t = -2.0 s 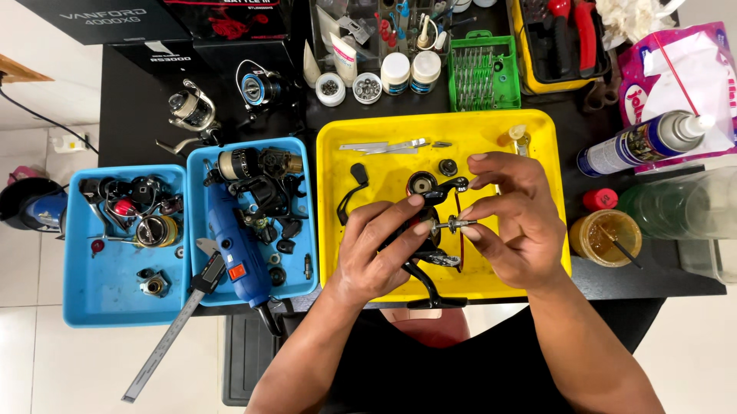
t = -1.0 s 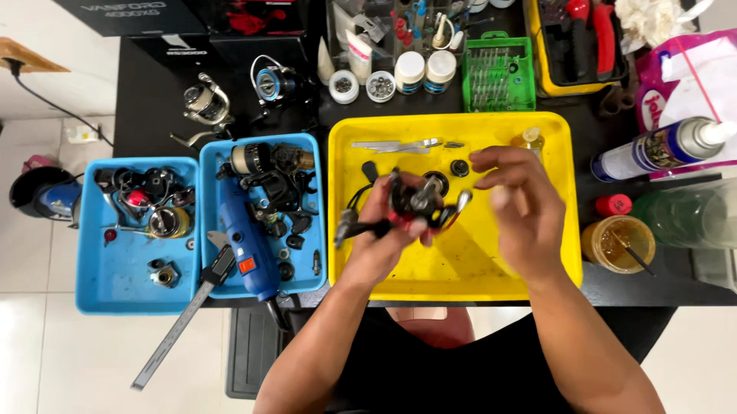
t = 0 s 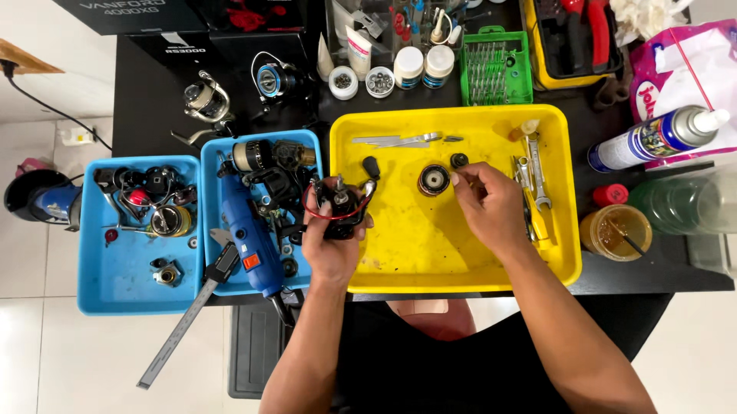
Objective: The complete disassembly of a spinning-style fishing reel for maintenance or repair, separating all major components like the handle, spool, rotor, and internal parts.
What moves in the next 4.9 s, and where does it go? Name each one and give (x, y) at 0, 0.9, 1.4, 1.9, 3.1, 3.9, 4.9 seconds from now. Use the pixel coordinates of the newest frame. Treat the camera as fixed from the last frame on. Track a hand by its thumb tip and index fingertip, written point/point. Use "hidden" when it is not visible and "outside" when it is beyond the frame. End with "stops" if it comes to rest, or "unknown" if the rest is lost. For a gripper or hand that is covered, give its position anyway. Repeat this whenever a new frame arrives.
black spinning reel body with red bail: (339, 209) (351, 216) (355, 214) (399, 202) (414, 218) (425, 209) (395, 196)
silver metal tweezers: (416, 139) (386, 144) (421, 160) (479, 186) (497, 198) (451, 233) (441, 181)
left hand: (328, 208)/(335, 183) (336, 211)/(350, 189) (341, 213)/(353, 189) (400, 234)/(395, 175) (431, 246)/(417, 199) (433, 242)/(411, 154) (364, 185)/(393, 161)
right hand: (457, 178)/(455, 179) (403, 151)/(403, 140) (404, 141)/(413, 139) (495, 200)/(496, 190) (515, 218)/(509, 200) (454, 250)/(435, 221) (455, 188)/(437, 170)

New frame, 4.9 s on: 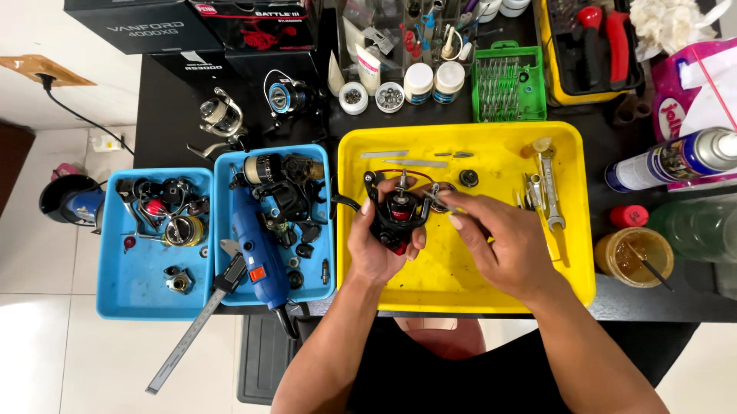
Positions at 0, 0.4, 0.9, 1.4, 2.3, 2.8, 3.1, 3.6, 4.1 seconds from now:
black spinning reel body with red bail: (398, 214) (400, 218) (401, 220) (413, 222) (419, 204) (407, 196) (409, 197) (411, 209) (421, 214)
silver metal tweezers: (441, 204) (424, 203) (422, 205) (439, 221) (477, 210) (433, 252) (454, 245) stops
left hand: (367, 203)/(397, 179) (376, 213)/(400, 187) (375, 215)/(407, 190) (415, 249)/(421, 197) (419, 249)/(412, 165) (399, 207)/(398, 163) (424, 213)/(392, 160) (400, 232)/(414, 177) (417, 235)/(429, 174)
right hand: (454, 213)/(436, 194) (445, 221)/(432, 205) (449, 225)/(430, 212) (464, 246)/(449, 229) (493, 224)/(479, 221) (448, 256)/(448, 250) (480, 254)/(468, 215) (464, 211)/(455, 199) (531, 217)/(549, 217)

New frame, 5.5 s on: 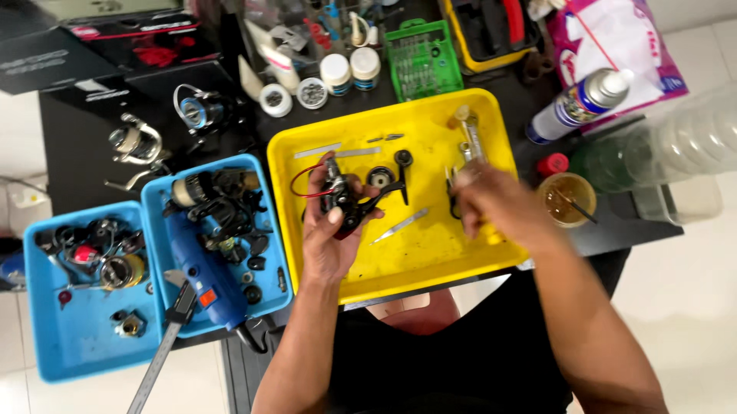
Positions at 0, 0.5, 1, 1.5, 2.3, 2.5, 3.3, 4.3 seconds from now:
black spinning reel body with red bail: (340, 201) (311, 198) (293, 200) (292, 199) (334, 220) (361, 236) (371, 253) (354, 243)
yellow-handled screwdriver: (488, 228) hidden hidden hidden (430, 214) (416, 209) (398, 205) (381, 211)
left hand: (337, 215)/(324, 165) (296, 212)/(287, 166) (280, 212)/(267, 166) (280, 214)/(267, 168) (321, 255)/(346, 175) (351, 274)/(383, 205) (374, 292)/(403, 219) (342, 284)/(381, 208)
right hand: (458, 170)/(457, 199) (429, 193)/(414, 192) (429, 163)/(423, 165) (418, 147)/(415, 158) (419, 149)/(411, 156) (410, 145)/(405, 148) (398, 167)/(390, 165) (404, 178)/(391, 168)

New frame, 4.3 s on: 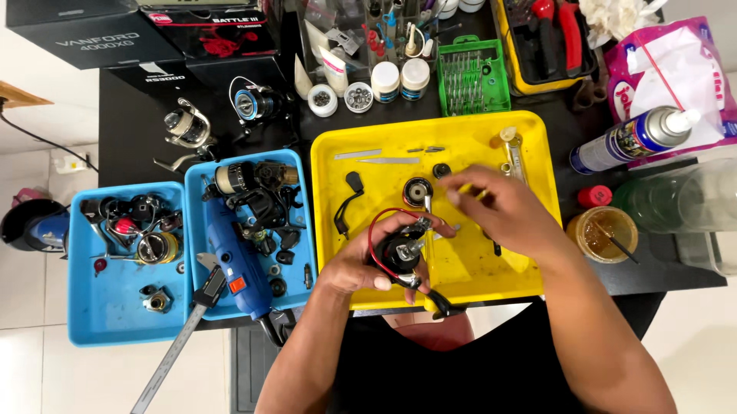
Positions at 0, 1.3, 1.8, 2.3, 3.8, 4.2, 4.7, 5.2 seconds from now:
black spinning reel body with red bail: (400, 253) (415, 265) (417, 265) (419, 268) (400, 269) (413, 277) (423, 267) (422, 267)
yellow-handled screwdriver: (430, 224) (446, 216) (448, 215) (449, 219) (412, 207) (426, 208) stops
small screwdriver bit: hidden (452, 176) (453, 176) (454, 185) (456, 200) stops
small screwdriver bit: (416, 151) (416, 151) (416, 151) (416, 151) (442, 164) (467, 168) (467, 179) (467, 188)
left hand: (384, 292)/(430, 221) (410, 308)/(449, 243) (417, 310)/(454, 238) (420, 313)/(455, 242) (412, 303)/(425, 230) (418, 315)/(442, 236) (426, 303)/(445, 228) (424, 300)/(442, 227)
right hand: (451, 193)/(438, 182) (449, 199)/(436, 197) (449, 201)/(435, 199) (452, 188)/(447, 183) (444, 167)/(440, 159) (484, 167)/(474, 159) (494, 167)/(490, 158) (468, 197)/(462, 176)

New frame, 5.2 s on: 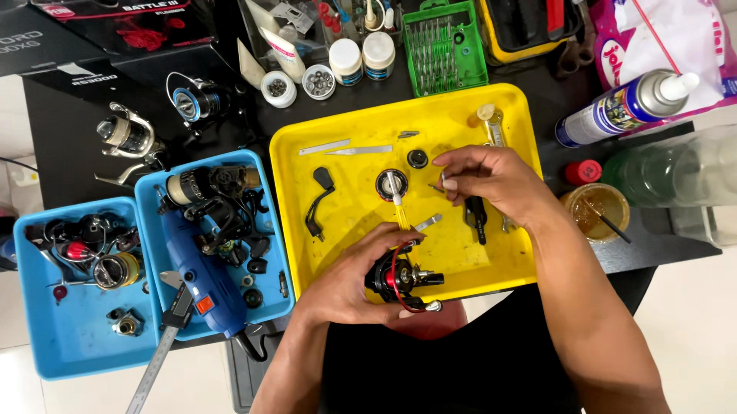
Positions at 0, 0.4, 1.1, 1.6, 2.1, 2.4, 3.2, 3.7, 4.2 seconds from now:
black spinning reel body with red bail: (395, 277) (396, 276) (398, 284) (397, 288) (389, 285) (383, 282) (322, 231) (315, 222) (313, 226)
yellow-handled screwdriver: (400, 209) (401, 209) (408, 220) (406, 222) (395, 214) (386, 203) (424, 272) (408, 263) (418, 251)
small screwdriver bit: (443, 177) (445, 173) (404, 176) (401, 179) (376, 170) (362, 153) (353, 247) (336, 238) (357, 231)
left hand: (400, 313)/(414, 231) (403, 314)/(416, 232) (409, 322)/(422, 244) (408, 328)/(423, 248) (397, 325)/(412, 242) (397, 323)/(406, 233) (321, 253)/(319, 187) (331, 242)/(298, 194) (349, 244)/(293, 187)
right hand: (445, 188)/(437, 164) (446, 183)/(442, 168) (407, 168)/(400, 159) (403, 170)/(395, 162) (399, 179)/(390, 180) (381, 210)/(377, 215) (433, 295)/(417, 258) (419, 284)/(402, 249) (437, 270)/(419, 244)

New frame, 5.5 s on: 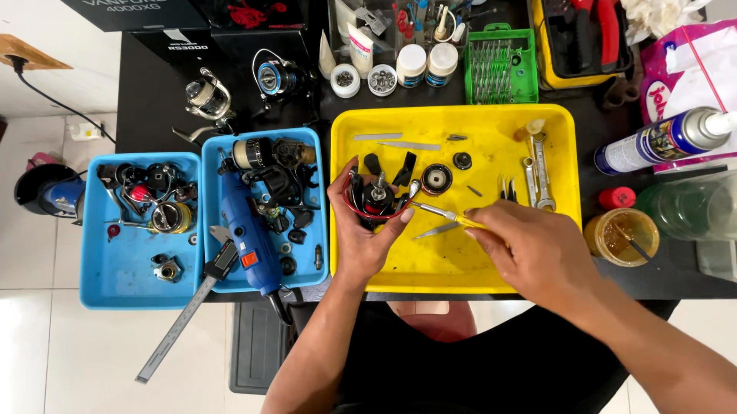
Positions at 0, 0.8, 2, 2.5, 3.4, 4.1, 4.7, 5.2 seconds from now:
black spinning reel body with red bail: (377, 197) (374, 201) (376, 200) (380, 199) (391, 203) (324, 195) (270, 223) (288, 228)
yellow-handled screwdriver: (465, 221) (461, 223) (469, 224) (473, 224) (458, 195) (433, 181) (362, 223) (363, 238)
small screwdriver bit: (413, 204) (411, 207) (415, 206) (421, 207) (438, 144) (406, 142) hidden hidden
left hand: (407, 213)/(350, 163) (406, 213)/(348, 165) (406, 213)/(352, 165) (410, 215)/(357, 165) (420, 216)/(369, 165) (353, 201)/(295, 164) (297, 234)/(247, 196) (315, 243)/(262, 200)
right hand: (476, 230)/(468, 225) (466, 224)/(470, 230) (463, 231)/(476, 220) (468, 232)/(474, 223) (430, 221)/(432, 210) (416, 197)/(417, 189) (361, 236)/(363, 237) (358, 263)/(361, 256)

